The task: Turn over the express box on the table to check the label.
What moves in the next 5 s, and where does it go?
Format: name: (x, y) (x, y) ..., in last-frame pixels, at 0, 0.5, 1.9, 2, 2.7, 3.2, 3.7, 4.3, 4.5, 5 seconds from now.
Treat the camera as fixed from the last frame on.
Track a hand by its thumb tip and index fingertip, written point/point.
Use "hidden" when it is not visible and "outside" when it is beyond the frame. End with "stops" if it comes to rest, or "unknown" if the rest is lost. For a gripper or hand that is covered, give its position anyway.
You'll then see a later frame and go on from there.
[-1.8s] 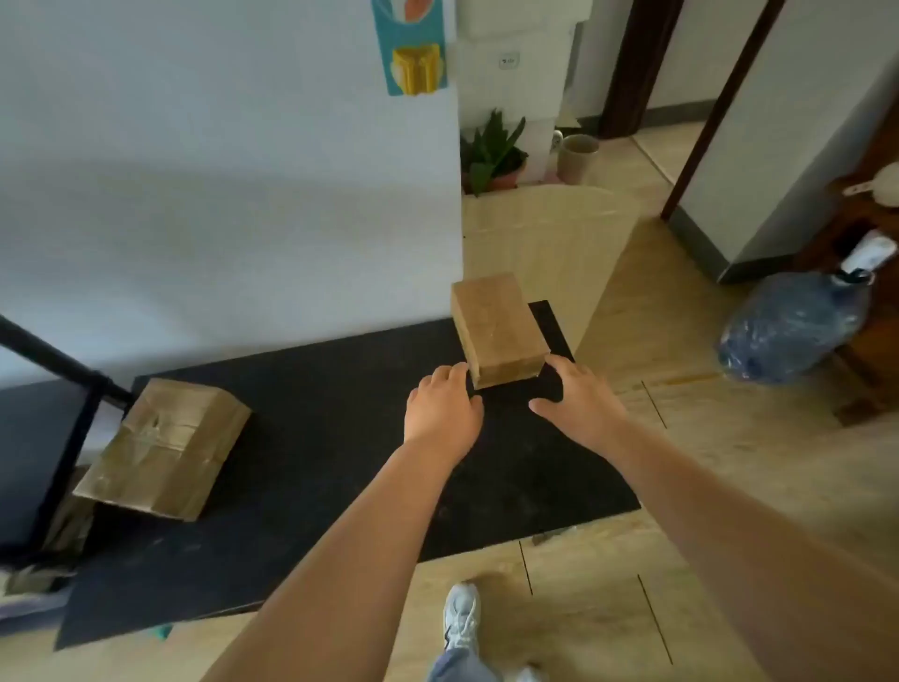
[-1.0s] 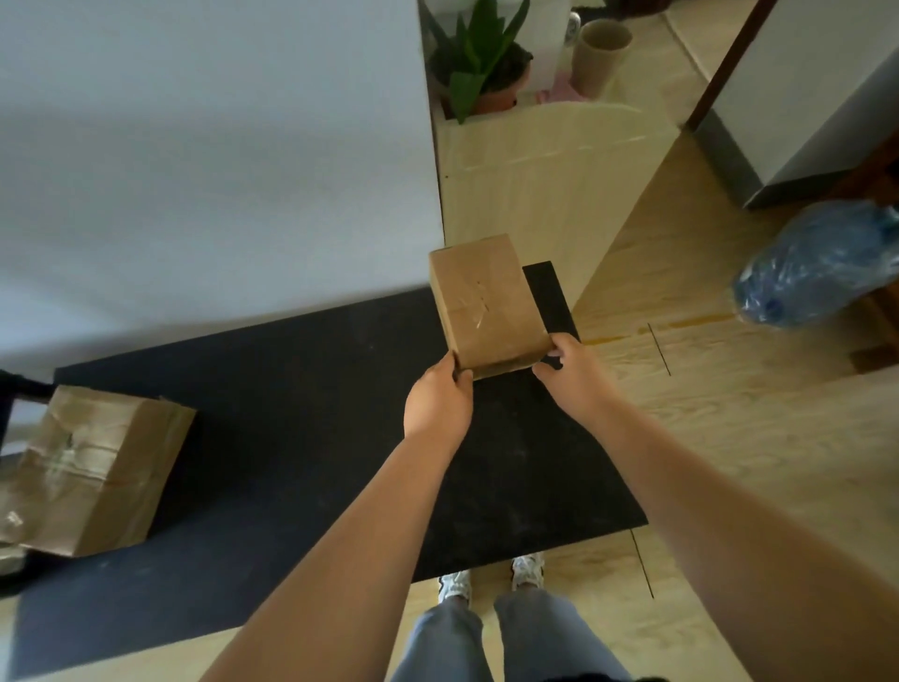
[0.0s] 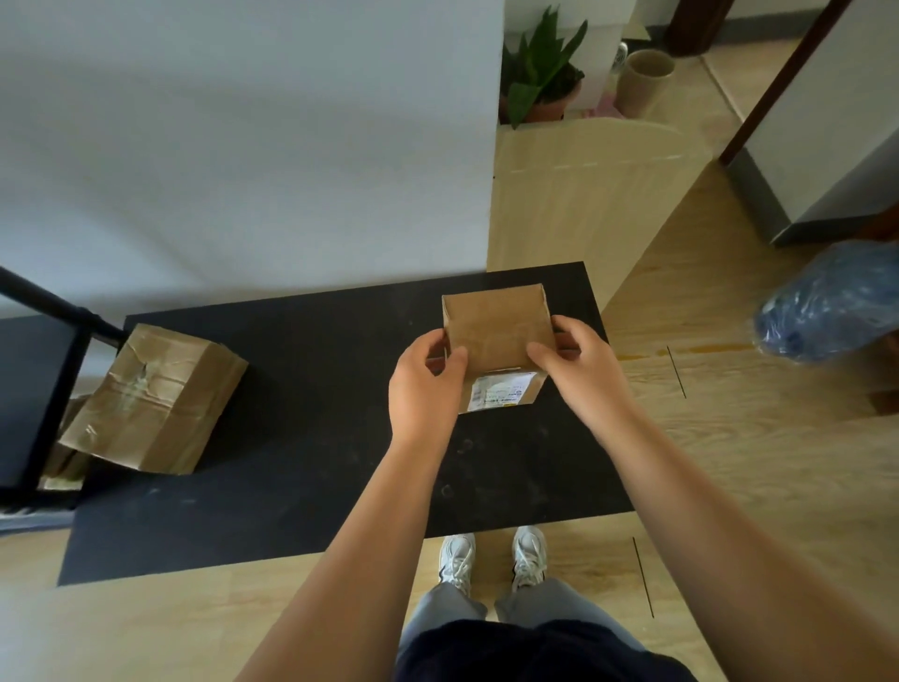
small cardboard express box with white label: (497, 345) (496, 343) (475, 398) (478, 387) (489, 383) (487, 376) (487, 387) (481, 397) (481, 397) (489, 348)
left hand: (459, 345)/(440, 325) (459, 374)/(454, 367) (431, 408)/(430, 359) (440, 405)/(430, 362) (452, 380)/(453, 343) (452, 382)/(448, 335) (453, 405)/(445, 400) (452, 407)/(430, 397) (449, 407)/(455, 406) (450, 357)/(443, 350)
right hand: (529, 342)/(549, 312) (542, 365)/(534, 367) (511, 413)/(525, 382) (518, 404)/(534, 368) (530, 417)/(521, 388) (536, 407)/(535, 373) (507, 410)/(524, 377) (513, 400)/(532, 373) (511, 400)/(521, 385) (522, 344)/(537, 333)

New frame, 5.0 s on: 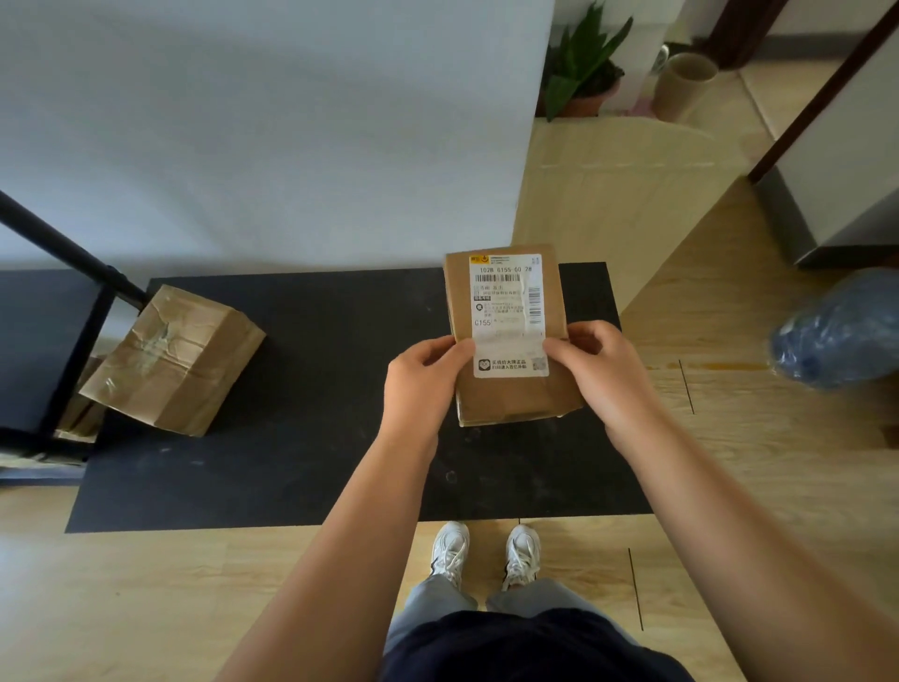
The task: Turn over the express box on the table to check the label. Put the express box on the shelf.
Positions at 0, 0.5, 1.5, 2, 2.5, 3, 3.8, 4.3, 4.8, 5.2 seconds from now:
small cardboard express box with white label: (510, 335) (507, 274) (548, 193) (512, 218) (383, 374) outside outside outside outside outside
left hand: (471, 340)/(463, 334) (442, 282)/(429, 259) (459, 232)/(449, 165) (427, 241)/(424, 177) (322, 374)/(311, 336) outside outside outside outside outside
right hand: (544, 333)/(558, 325) (575, 262)/(572, 247) (607, 257)/(632, 190) (578, 266)/(600, 205) (451, 369)/(465, 313) (196, 672)/(219, 572) outside outside outside outside

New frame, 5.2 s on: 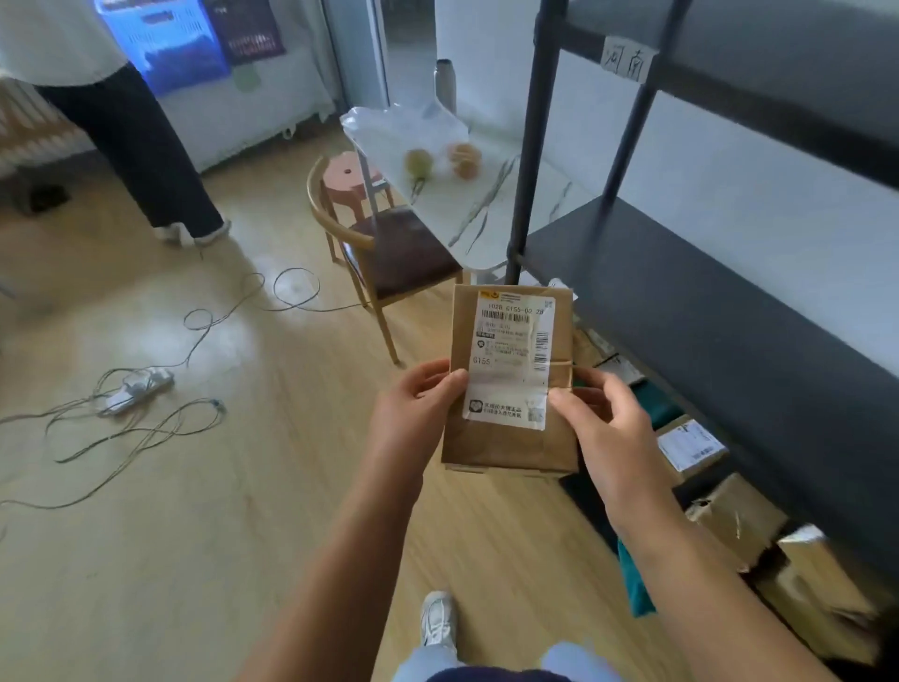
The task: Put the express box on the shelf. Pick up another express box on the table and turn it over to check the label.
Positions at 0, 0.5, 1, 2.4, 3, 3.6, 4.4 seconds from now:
small cardboard express box with white label: (511, 380) (536, 335) (567, 310) (624, 273) stops
left hand: (461, 371)/(459, 362) (502, 279)/(499, 285) (538, 237)/(538, 244) (584, 204)/(600, 204) (580, 206)/(593, 208) (560, 299)/(604, 288) outside
right hand: (556, 384)/(564, 366) (567, 300)/(574, 307) (590, 262)/(596, 271) (620, 230)/(627, 225) (621, 237)/(638, 238) (607, 317)/(634, 325) outside

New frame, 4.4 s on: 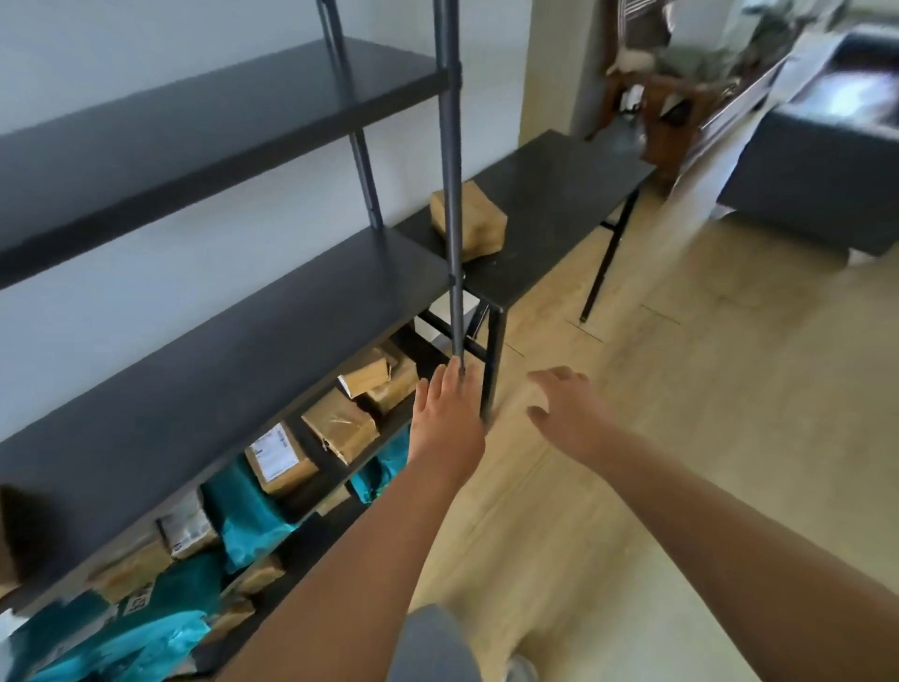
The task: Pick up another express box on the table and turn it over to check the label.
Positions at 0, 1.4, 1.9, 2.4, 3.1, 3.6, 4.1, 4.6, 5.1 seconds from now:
creased, taped cardboard express box: (471, 221) (471, 221) (465, 224) (482, 216) (506, 196) (515, 193) (521, 191) (528, 198) (530, 191)
left hand: (463, 412)/(466, 350) (497, 222)/(479, 211) (471, 215)/(451, 218) (504, 204)/(483, 210) (526, 178)/(511, 179) (532, 179)/(518, 178) (550, 180)/(527, 184) (552, 187)/(532, 192) (548, 170)/(528, 182)
right hand: (530, 405)/(531, 370) (544, 202)/(537, 197) (503, 208)/(499, 206) (518, 196)/(517, 202) (541, 164)/(529, 160) (553, 171)/(539, 165) (559, 155)/(549, 157) (560, 169)/(553, 171) (557, 161)/(553, 168)

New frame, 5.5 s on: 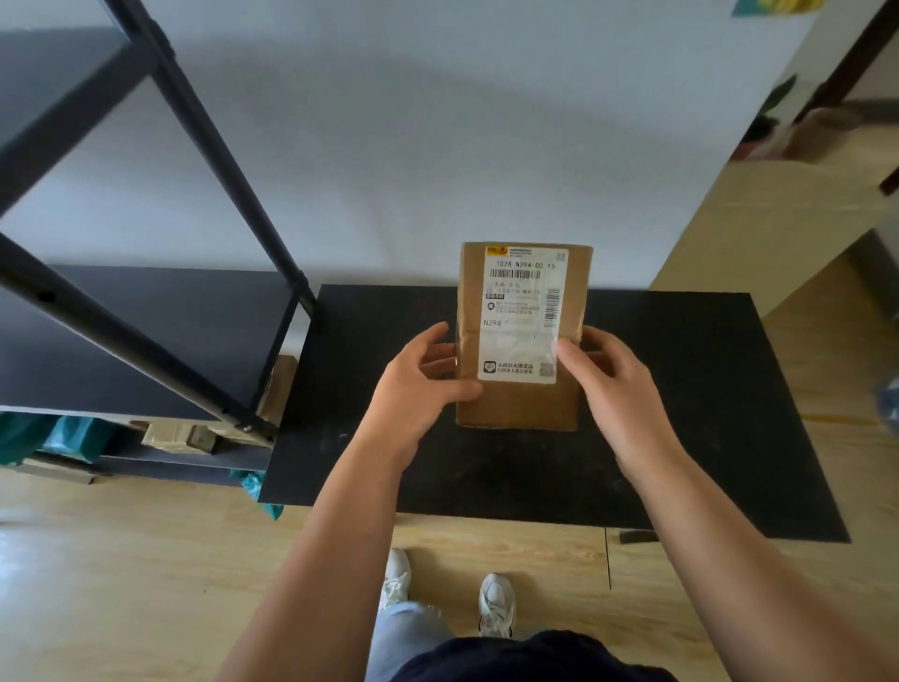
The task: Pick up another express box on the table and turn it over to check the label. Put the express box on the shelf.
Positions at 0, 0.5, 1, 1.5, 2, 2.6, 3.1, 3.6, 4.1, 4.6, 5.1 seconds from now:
creased, taped cardboard express box: (521, 335) (524, 268) (518, 284) (521, 298) (424, 343) outside outside outside outside outside outside
left hand: (480, 383)/(450, 325) (456, 301)/(442, 268) (455, 287)/(436, 266) (455, 290)/(454, 284) (357, 346)/(356, 333) outside outside outside outside outside outside
right hand: (557, 338)/(569, 322) (571, 301)/(579, 259) (571, 292)/(571, 274) (572, 298)/(576, 292) (473, 334)/(485, 319) outside outside outside outside outside outside

